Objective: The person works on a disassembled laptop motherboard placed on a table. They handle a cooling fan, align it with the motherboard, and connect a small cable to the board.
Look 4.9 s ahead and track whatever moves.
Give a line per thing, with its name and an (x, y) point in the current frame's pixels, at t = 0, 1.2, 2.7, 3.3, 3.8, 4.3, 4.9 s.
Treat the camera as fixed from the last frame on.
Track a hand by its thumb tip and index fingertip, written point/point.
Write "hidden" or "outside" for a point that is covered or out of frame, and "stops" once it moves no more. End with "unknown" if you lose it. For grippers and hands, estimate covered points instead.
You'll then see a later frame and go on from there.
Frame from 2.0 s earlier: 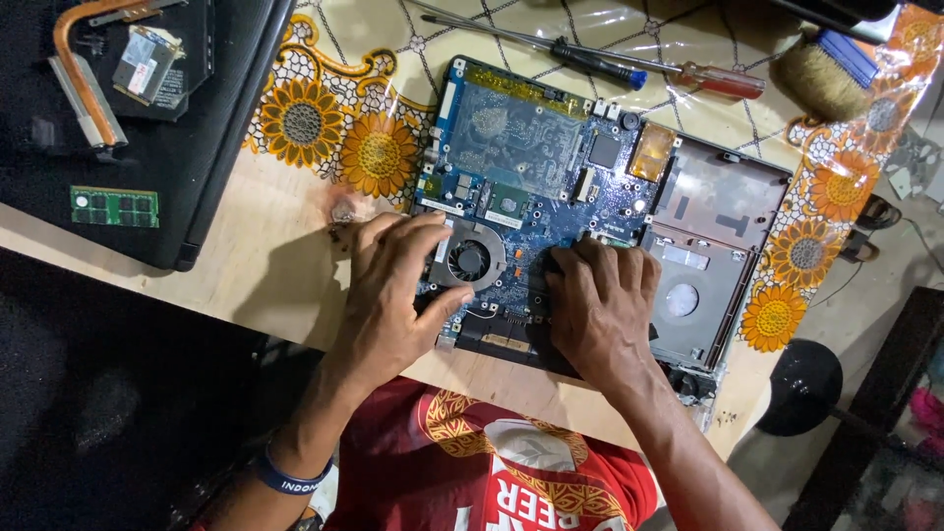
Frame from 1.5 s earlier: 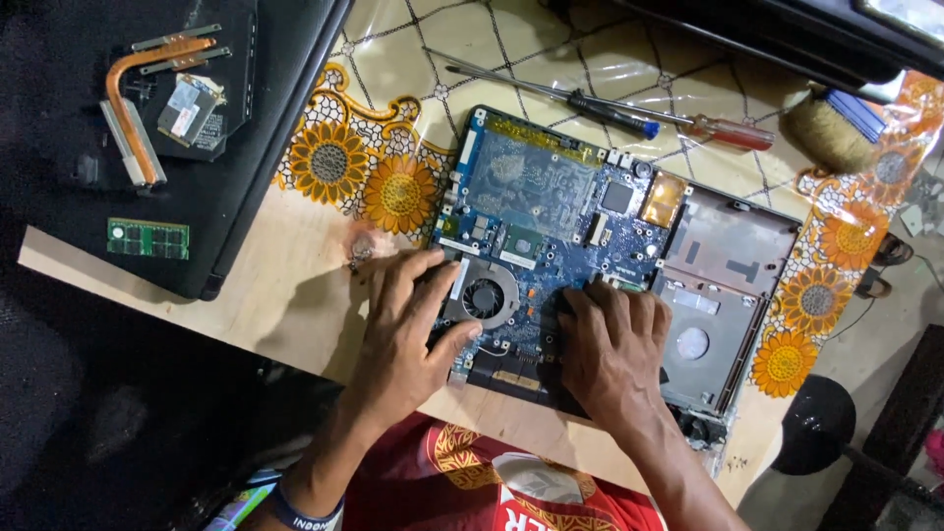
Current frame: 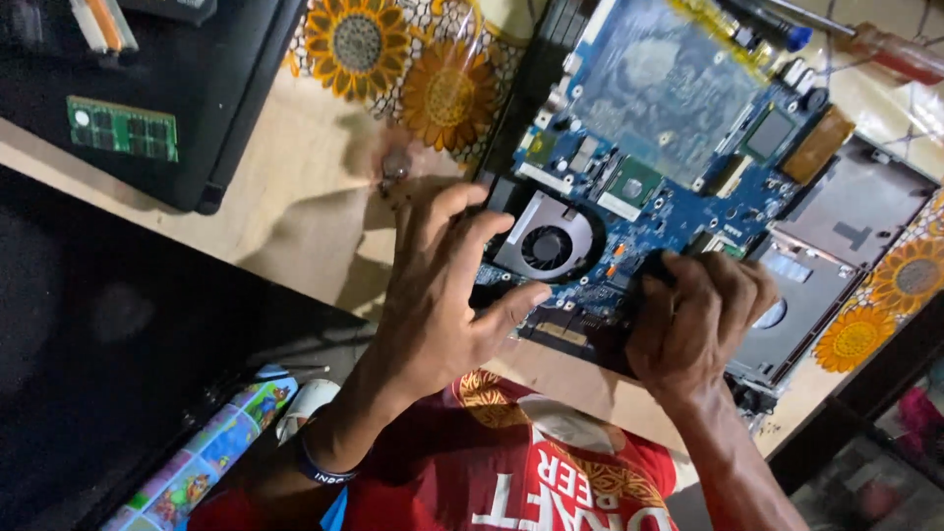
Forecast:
blue laptop motherboard with cooling fan: (649, 189) (631, 181) (612, 188) (624, 192) (623, 189) (611, 190) (611, 190)
red and black cable with black connector: hidden hidden hidden (814, 419) (814, 419) (830, 438) (746, 496)
left hand: (545, 286)/(506, 224) (549, 237)/(500, 237) (543, 237)/(514, 202) (604, 303)/(688, 181) (603, 305)/(684, 179) (724, 387)/(735, 351) (668, 437)/(677, 443)
right hand: (672, 282)/(672, 263) (650, 272)/(662, 255) (670, 359)/(715, 308) (659, 358)/(708, 313) (748, 432)/(850, 373) (760, 445)/(774, 432) (716, 482)/(704, 451)

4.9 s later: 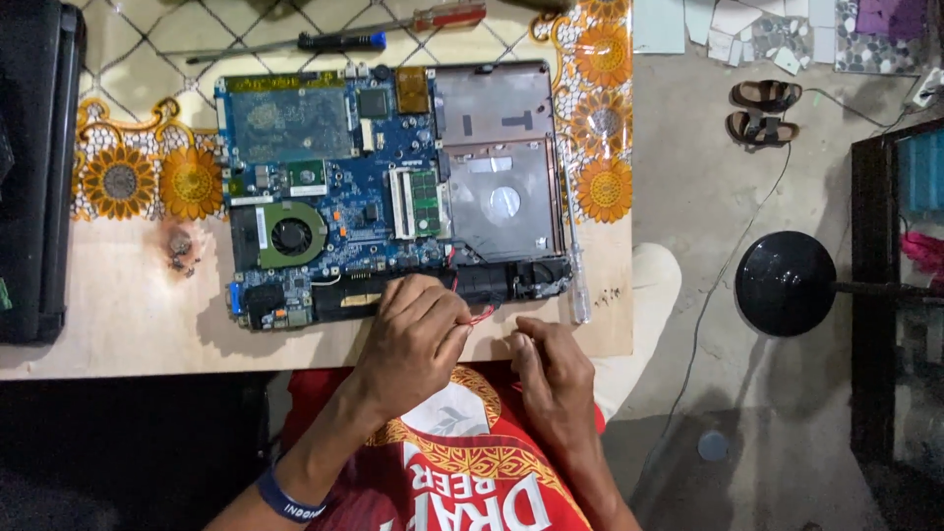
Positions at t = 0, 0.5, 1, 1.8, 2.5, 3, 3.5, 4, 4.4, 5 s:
red and black cable with black connector: (472, 313) (459, 329) (445, 340) hidden hidden (497, 297) hidden hidden hidden (528, 277)
left hand: (463, 325)/(461, 321) (463, 332)/(462, 334) (461, 345)/(467, 327) (483, 283)/(478, 285) (488, 269)/(491, 272) (508, 270)/(492, 274) (507, 274)/(500, 280) (516, 281)/(517, 266) stops
right hand: (520, 340)/(516, 326) (496, 328)/(492, 332) (483, 337)/(481, 331) (553, 306)/(555, 294) (559, 276)/(565, 258) (571, 271)/(565, 257) (575, 273)/(568, 260) stops

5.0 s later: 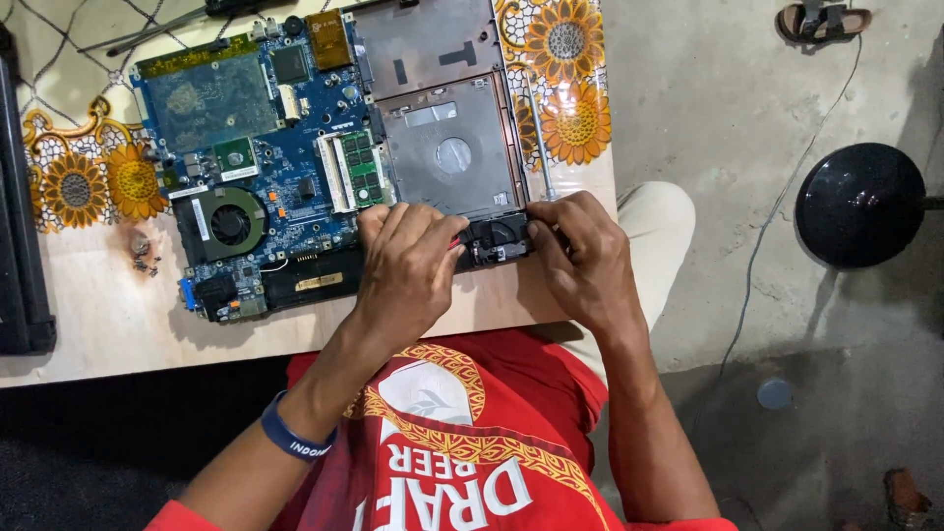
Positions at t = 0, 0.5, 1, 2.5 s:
red and black cable with black connector: (454, 240) (447, 243) (439, 245) (407, 242)
left hand: (462, 243)/(466, 224) (456, 240)/(460, 231) (447, 246)/(445, 229) (406, 236)/(411, 217)
right hand: (537, 223)/(527, 209) (537, 223)/(525, 210) (519, 249)/(497, 203) (503, 238)/(488, 208)

